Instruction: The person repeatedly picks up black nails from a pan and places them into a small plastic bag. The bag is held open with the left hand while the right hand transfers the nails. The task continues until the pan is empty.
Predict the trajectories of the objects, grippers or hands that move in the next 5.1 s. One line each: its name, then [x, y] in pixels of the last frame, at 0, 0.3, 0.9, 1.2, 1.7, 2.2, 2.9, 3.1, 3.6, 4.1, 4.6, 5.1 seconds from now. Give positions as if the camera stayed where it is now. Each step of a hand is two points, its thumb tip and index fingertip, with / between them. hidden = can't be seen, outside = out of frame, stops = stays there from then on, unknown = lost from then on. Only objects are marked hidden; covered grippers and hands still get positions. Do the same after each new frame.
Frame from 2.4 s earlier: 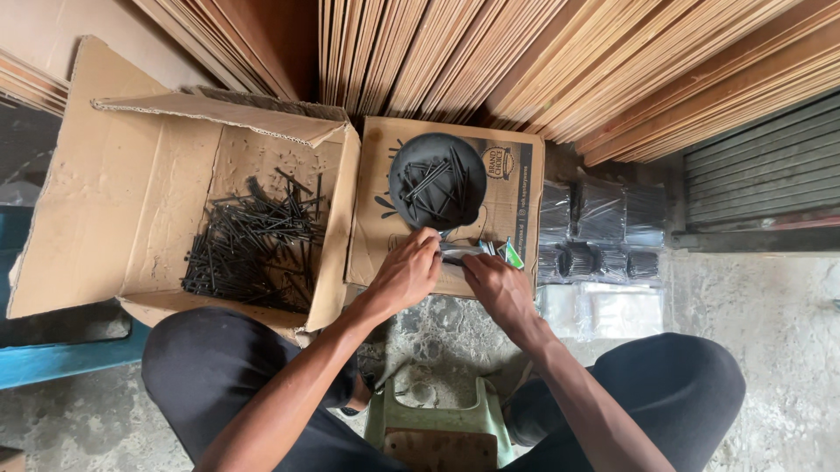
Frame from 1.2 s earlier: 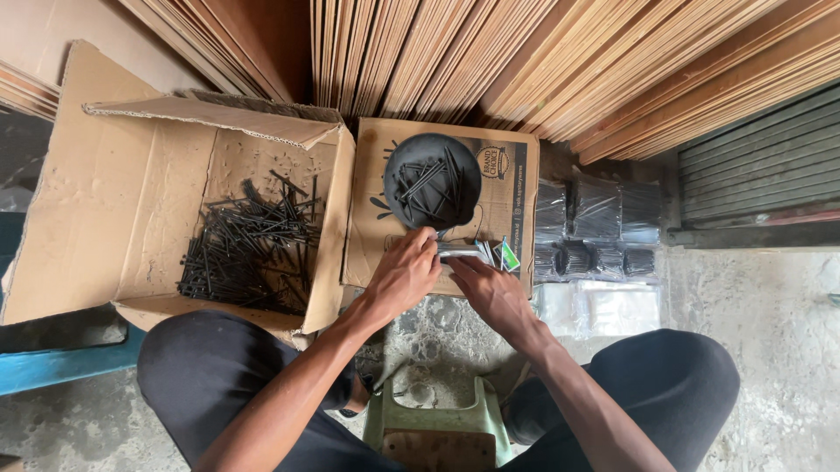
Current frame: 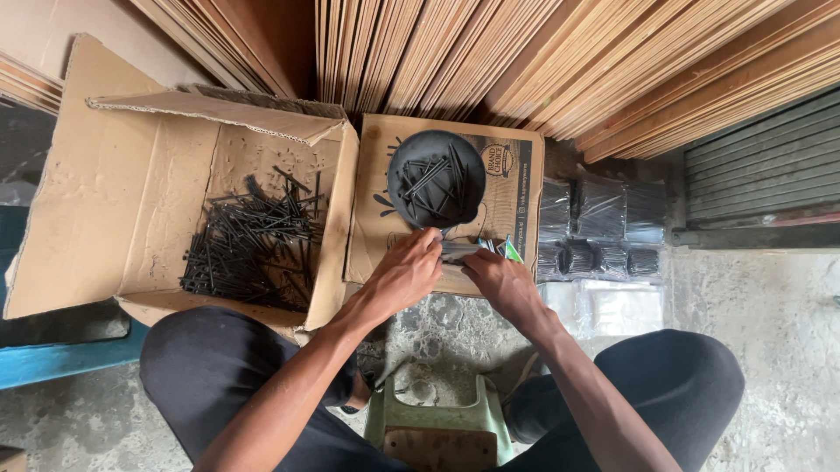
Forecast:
left hand: [436, 264]/[434, 266] [437, 260]/[438, 265] [436, 257]/[435, 261] [435, 256]/[435, 259] [443, 261]/[440, 264] [442, 260]/[438, 261] [435, 281]/[463, 263] [422, 281]/[448, 264] [419, 280]/[431, 271] [426, 264]/[430, 260] [422, 279]/[429, 275] [425, 272]/[429, 271]
right hand: [468, 269]/[464, 268] [464, 268]/[460, 267] [457, 271]/[453, 264] [463, 268]/[456, 264] [465, 271]/[467, 268] [465, 273]/[461, 266] [487, 279]/[470, 278] [486, 282]/[468, 281] [482, 281]/[465, 280] [480, 270]/[464, 263] [440, 192]/[424, 179] [426, 188]/[422, 183]

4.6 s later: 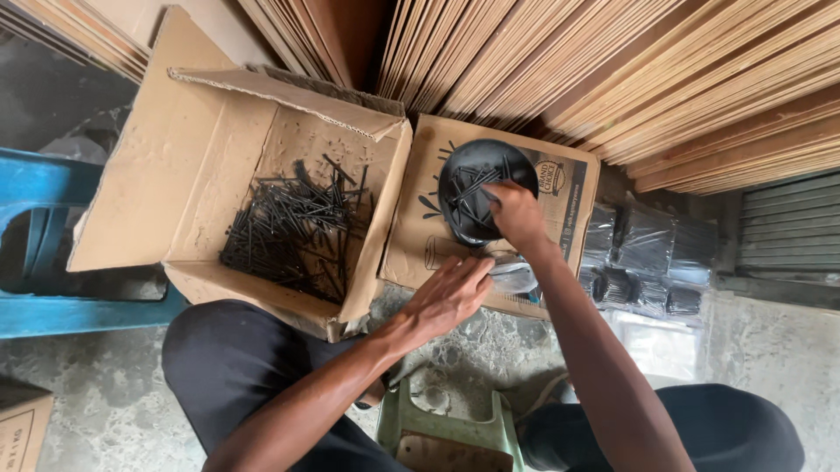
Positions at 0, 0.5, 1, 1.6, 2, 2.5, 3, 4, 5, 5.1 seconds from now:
bunch of black nails: hidden hidden [481, 194] [472, 193] [481, 210] [495, 205] [510, 188] [516, 273] [505, 280] [504, 280]
right hand: [492, 204]/[478, 188] [477, 197]/[474, 192] [478, 192]/[484, 200] [474, 189]/[476, 196] [475, 206]/[481, 208] [486, 200]/[491, 194] [488, 197]/[493, 187] [528, 282]/[519, 276] [510, 285]/[501, 284] [510, 284]/[506, 280]

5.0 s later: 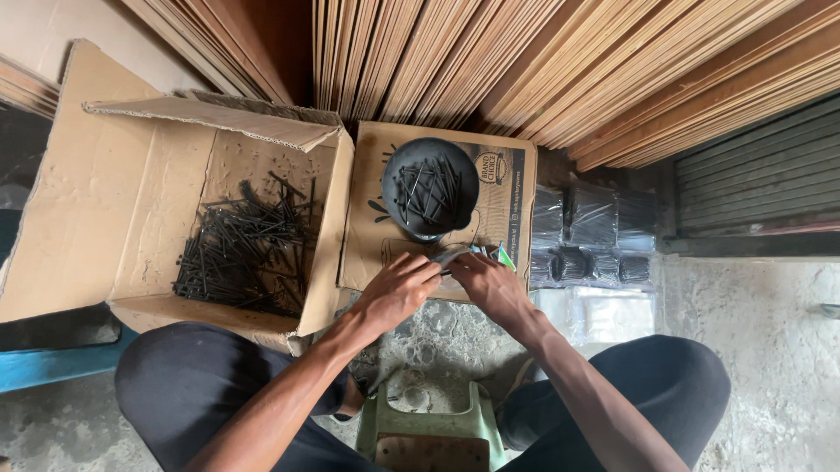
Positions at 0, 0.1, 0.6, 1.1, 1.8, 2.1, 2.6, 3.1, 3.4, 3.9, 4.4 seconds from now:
bunch of black nails: [449, 270] [450, 270] [455, 262] [463, 260] hidden hidden hidden hidden hidden hidden hidden
bunch of black nails: hidden hidden hidden hidden hidden hidden [444, 179] [438, 174] [435, 193] [438, 190] [505, 237]
left hand: [425, 286]/[438, 283] [423, 285]/[437, 282] [411, 271]/[428, 269] [402, 276]/[429, 272] [420, 285]/[434, 281] [421, 287]/[435, 283] [421, 290]/[438, 281] [422, 290]/[438, 281] [424, 287]/[438, 281] [425, 289]/[432, 288] [416, 284]/[436, 281]
right hand: [454, 274]/[446, 274] [455, 273]/[452, 270] [476, 261]/[470, 258] [476, 260]/[475, 254] [481, 267]/[477, 267] [429, 209]/[435, 209] [435, 193]/[434, 180] [433, 180]/[429, 171] [434, 201]/[436, 198] [435, 187]/[438, 189] [479, 242]/[482, 231]

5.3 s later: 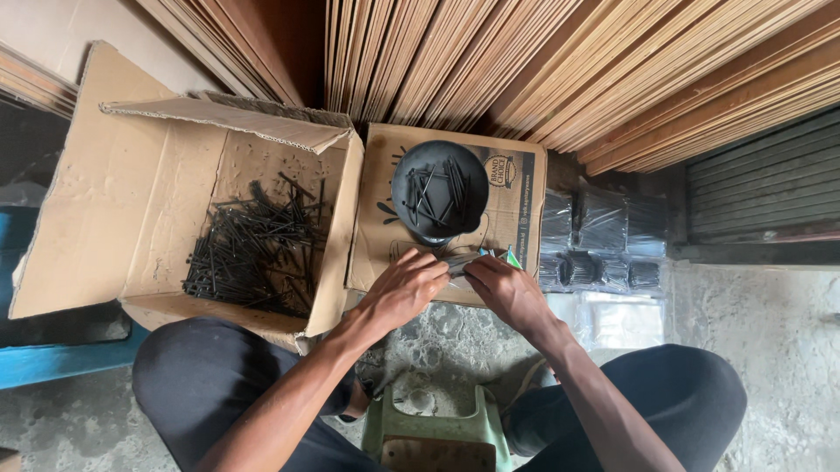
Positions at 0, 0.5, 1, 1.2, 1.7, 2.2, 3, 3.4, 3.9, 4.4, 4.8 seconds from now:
bunch of black nails: hidden hidden hidden hidden hidden hidden hidden hidden [467, 184] [465, 169] [459, 166]
left hand: [427, 284]/[441, 283] [434, 281]/[444, 279] [437, 280]/[446, 280] [432, 276]/[446, 276] [409, 269]/[436, 255] [402, 267]/[431, 252] [411, 291]/[432, 278] [415, 292]/[437, 280] [422, 293]/[443, 276] stops
right hand: [471, 278]/[467, 274] [469, 277]/[462, 275] [467, 279]/[462, 273] [466, 298]/[470, 280] [487, 270]/[472, 266] [481, 272]/[467, 269] [470, 243]/[467, 243] [455, 204]/[468, 202] [460, 190]/[462, 183] [461, 173]/[453, 158] [453, 171]/[454, 162]

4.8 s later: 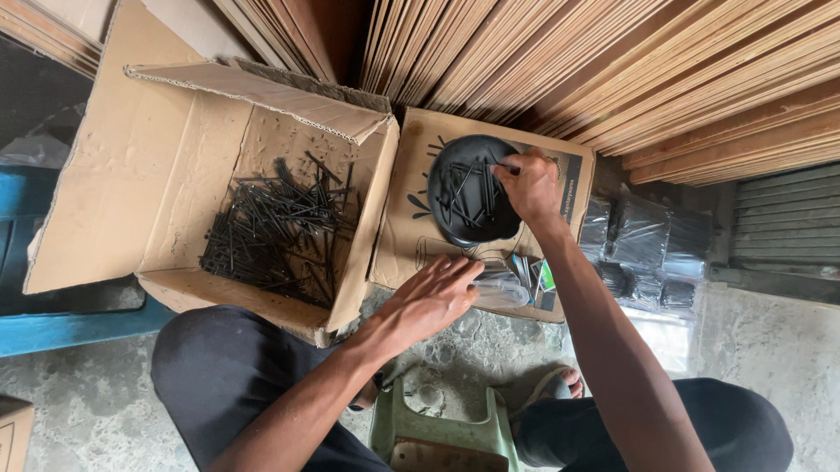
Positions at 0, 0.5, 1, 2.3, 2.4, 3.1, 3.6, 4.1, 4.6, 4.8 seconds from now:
bunch of black nails: [505, 167] [495, 188] [531, 229] [488, 282] [488, 282] [496, 276] hidden hidden hidden hidden
right hand: [498, 171]/[500, 162] [495, 195]/[507, 194] [531, 250]/[526, 246] [497, 290]/[498, 288] [496, 292]/[497, 289] [523, 288]/[500, 278] [527, 295]/[507, 286] [505, 216]/[503, 213] [488, 203]/[497, 201] [482, 206]/[493, 205]

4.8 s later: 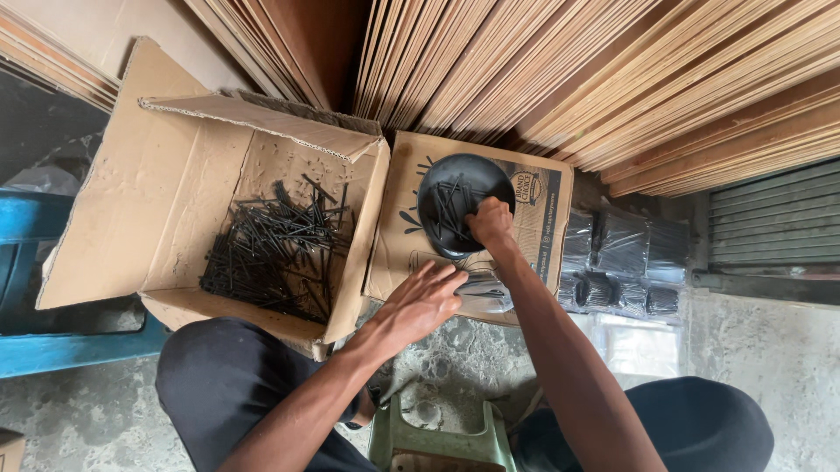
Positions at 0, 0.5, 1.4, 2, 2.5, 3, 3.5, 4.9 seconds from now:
bunch of black nails: [470, 215] [507, 283] [481, 286] [479, 287] hidden hidden hidden hidden
bunch of black nails: hidden hidden hidden hidden hidden [480, 208] [467, 235] [480, 290]
right hand: [468, 219]/[479, 218] [522, 295]/[512, 283] [498, 298]/[490, 287] [502, 302]/[486, 297] [503, 245]/[495, 239] [467, 213]/[488, 209] [478, 216]/[481, 223] [495, 304]/[490, 297]

